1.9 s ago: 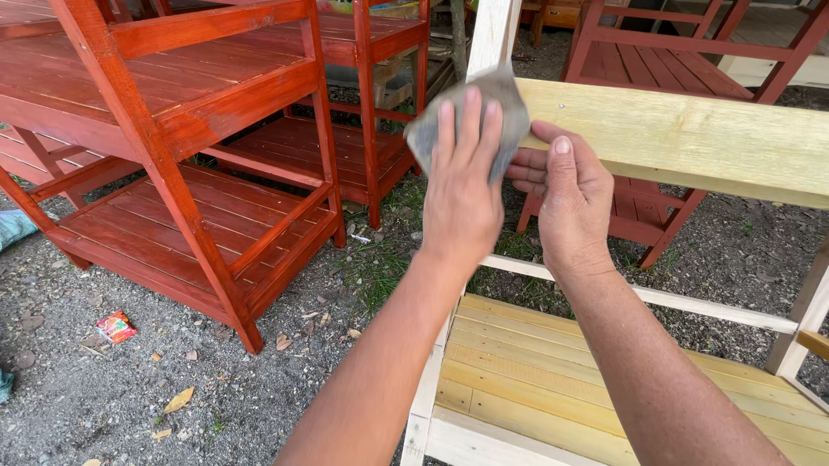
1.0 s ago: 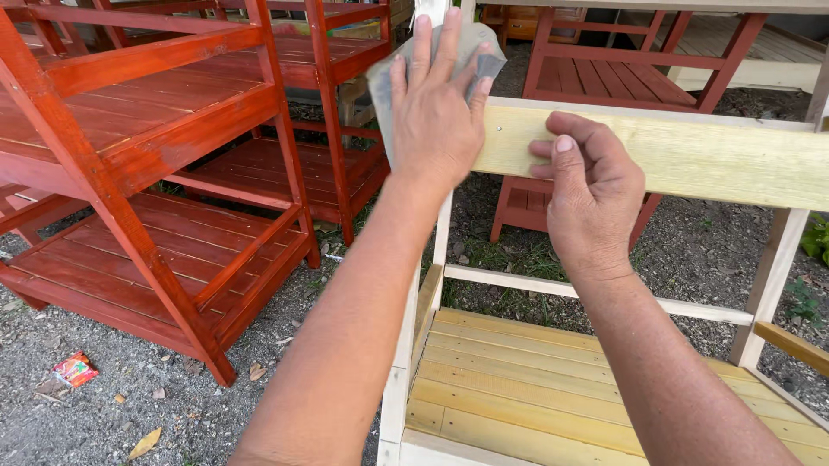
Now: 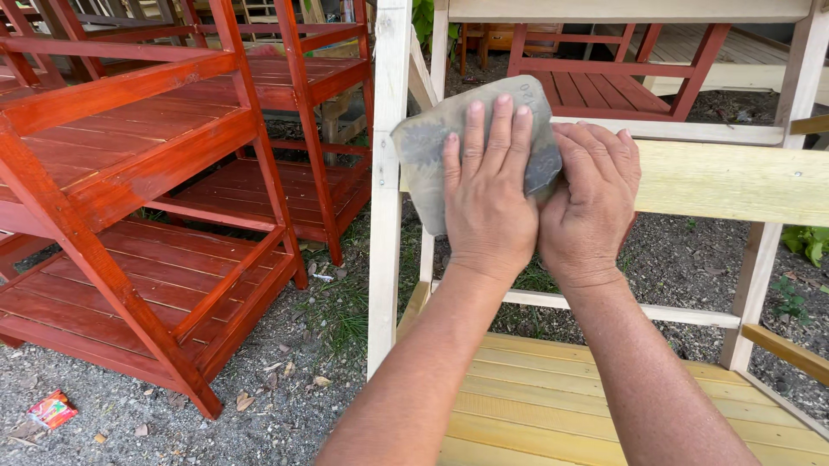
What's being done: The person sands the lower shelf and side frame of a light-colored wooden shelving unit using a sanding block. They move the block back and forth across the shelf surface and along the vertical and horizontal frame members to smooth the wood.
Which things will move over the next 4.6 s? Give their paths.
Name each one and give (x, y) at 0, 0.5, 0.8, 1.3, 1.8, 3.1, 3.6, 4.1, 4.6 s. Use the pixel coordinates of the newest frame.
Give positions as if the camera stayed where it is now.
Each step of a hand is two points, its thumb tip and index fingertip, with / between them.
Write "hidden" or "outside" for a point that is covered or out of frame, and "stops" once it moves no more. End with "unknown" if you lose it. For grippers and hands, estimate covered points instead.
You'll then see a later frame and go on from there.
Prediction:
gray sandpaper sheet: (475, 146) (389, 172) (388, 55) outside outside (447, 162) (467, 165) (480, 165) (564, 174)
left hand: (536, 175)/(521, 112) (435, 196)/(430, 132) (441, 73)/(427, 19) (441, 3)/outside (445, 20)/outside (498, 174)/(487, 122) (507, 188)/(509, 133) (515, 189)/(529, 133) (586, 213)/(626, 143)
right hand: (560, 167)/(547, 137) (570, 171)/(543, 142) (567, 176)/(542, 142) (570, 179)/(543, 144) (567, 170)/(547, 144) (743, 150)/(704, 133) (750, 139)/(707, 137) (750, 138)/(705, 139) (742, 142)/(700, 141)

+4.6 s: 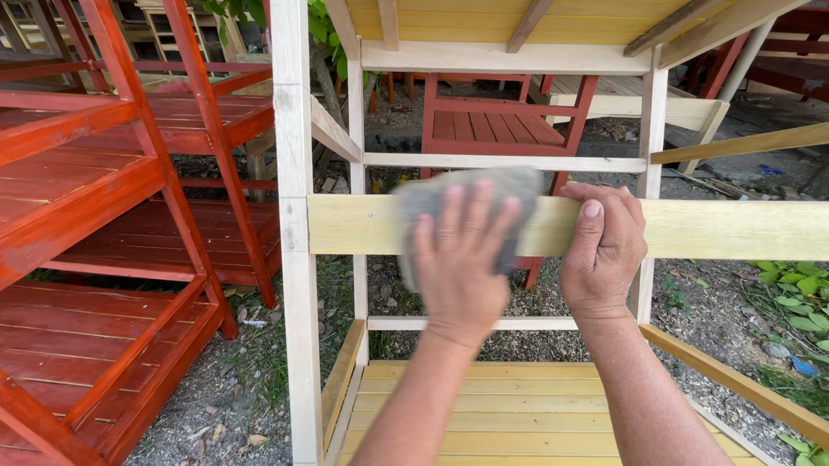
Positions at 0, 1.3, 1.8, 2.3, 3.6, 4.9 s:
gray sandpaper sheet: (466, 223) (373, 222) (523, 220) (544, 216) (715, 221) (582, 229)
left hand: (489, 255)/(512, 196) (416, 225)/(406, 183) (540, 245)/(577, 197) (574, 246)/(590, 191) (510, 173)/(498, 187) (502, 167)/(494, 180)
right hand: (592, 199)/(567, 194) (671, 192)/(638, 192) (667, 192)/(635, 193) (652, 207)/(646, 172) (650, 246)/(671, 197) (531, 260)/(531, 223)

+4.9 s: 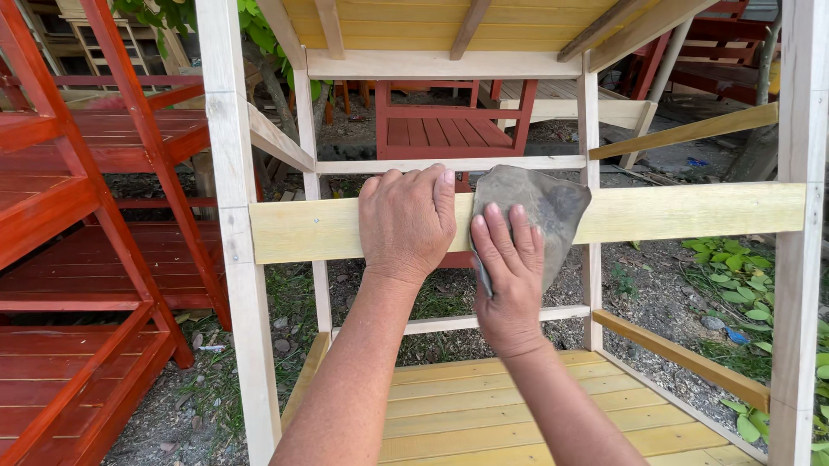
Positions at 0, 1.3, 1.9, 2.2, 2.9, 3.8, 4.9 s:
gray sandpaper sheet: (528, 227) (743, 192) (813, 197) (728, 189) (695, 198) (700, 208) (723, 214)
left hand: (448, 171)/(442, 184) (561, 187)/(537, 206) (564, 193)/(534, 214) (565, 192)/(534, 211) (564, 190)/(533, 208) (560, 193)/(530, 210) (554, 186)/(535, 210)
right hand: (484, 259)/(481, 223) (696, 207)/(701, 173) (762, 192)/(769, 168) (677, 218)/(680, 188) (658, 230)/(659, 202) (645, 232)/(663, 200) (665, 232)/(690, 198)

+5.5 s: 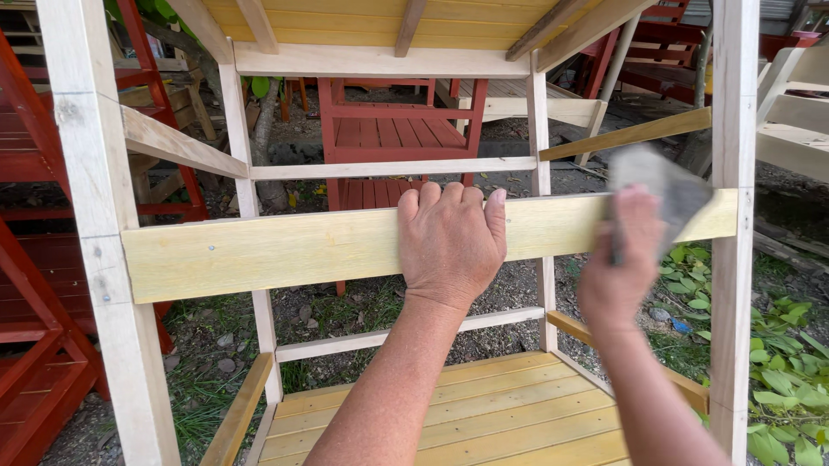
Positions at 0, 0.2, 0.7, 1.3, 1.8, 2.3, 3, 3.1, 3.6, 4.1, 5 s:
gray sandpaper sheet: (654, 201) (579, 201) (611, 190) (595, 194) (599, 190) (635, 186) (555, 194) (570, 192) (456, 199) (507, 204) (734, 207)
left hand: (500, 191)/(473, 218) (498, 190)/(475, 220) (498, 191)/(473, 219) (489, 196)/(472, 219) (488, 200)/(475, 217) (494, 200)/(476, 218) (493, 200)/(478, 218) (483, 200)/(470, 220) (400, 197)/(394, 219) (401, 196)/(396, 222) (411, 195)/(403, 225)
right hand: (606, 220)/(619, 183) (550, 239)/(545, 207) (581, 225)/(579, 193) (571, 234)/(567, 202) (569, 230)/(568, 198) (608, 222)/(613, 189) (525, 233)/(520, 199) (543, 233)/(532, 200) (447, 251)/(424, 195) (479, 240)/(477, 198) (690, 216)/(701, 182)

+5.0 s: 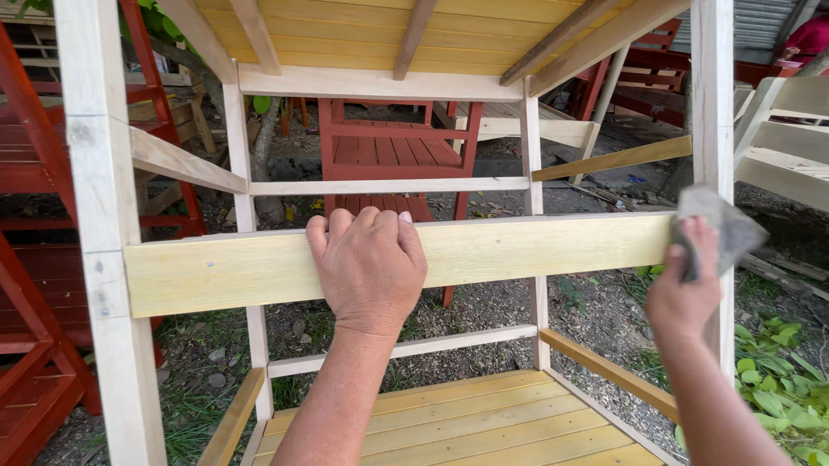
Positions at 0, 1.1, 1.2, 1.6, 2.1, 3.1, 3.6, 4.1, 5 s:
gray sandpaper sheet: (715, 230) (746, 299) (739, 385) (744, 284) (731, 306) (718, 306) (727, 312) (729, 347) (724, 425)
left hand: (406, 216)/(398, 244) (614, 235)/(586, 231) (616, 234)/(586, 231) (618, 235)/(596, 230) (658, 256)/(637, 204) (656, 260)/(637, 207) stops
right hand: (674, 238)/(684, 206) (705, 330)/(712, 297) (706, 399)/(712, 360) (699, 309)/(710, 276) (702, 344)/(691, 297) (686, 321)/(686, 300) (694, 329)/(689, 307) (707, 370)/(690, 342) (700, 439)/(674, 395)

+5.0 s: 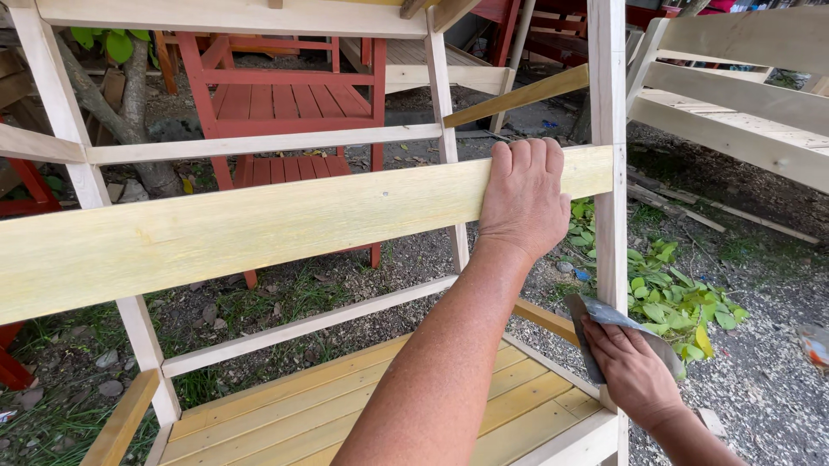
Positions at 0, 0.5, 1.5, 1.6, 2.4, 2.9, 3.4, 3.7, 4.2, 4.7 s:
gray sandpaper sheet: (619, 337) (617, 323) (618, 338) (615, 355) (616, 335) (615, 353) (613, 256) (617, 363) (607, 273) (624, 248)
right hand: (601, 352)/(580, 317) (601, 336)/(579, 300) (604, 352)/(580, 318) (606, 376)/(578, 342) (617, 358)/(583, 332) (609, 376)/(579, 349) (599, 286)/(578, 254) (609, 378)/(579, 340) (600, 297)/(591, 258) (596, 278)/(613, 247)

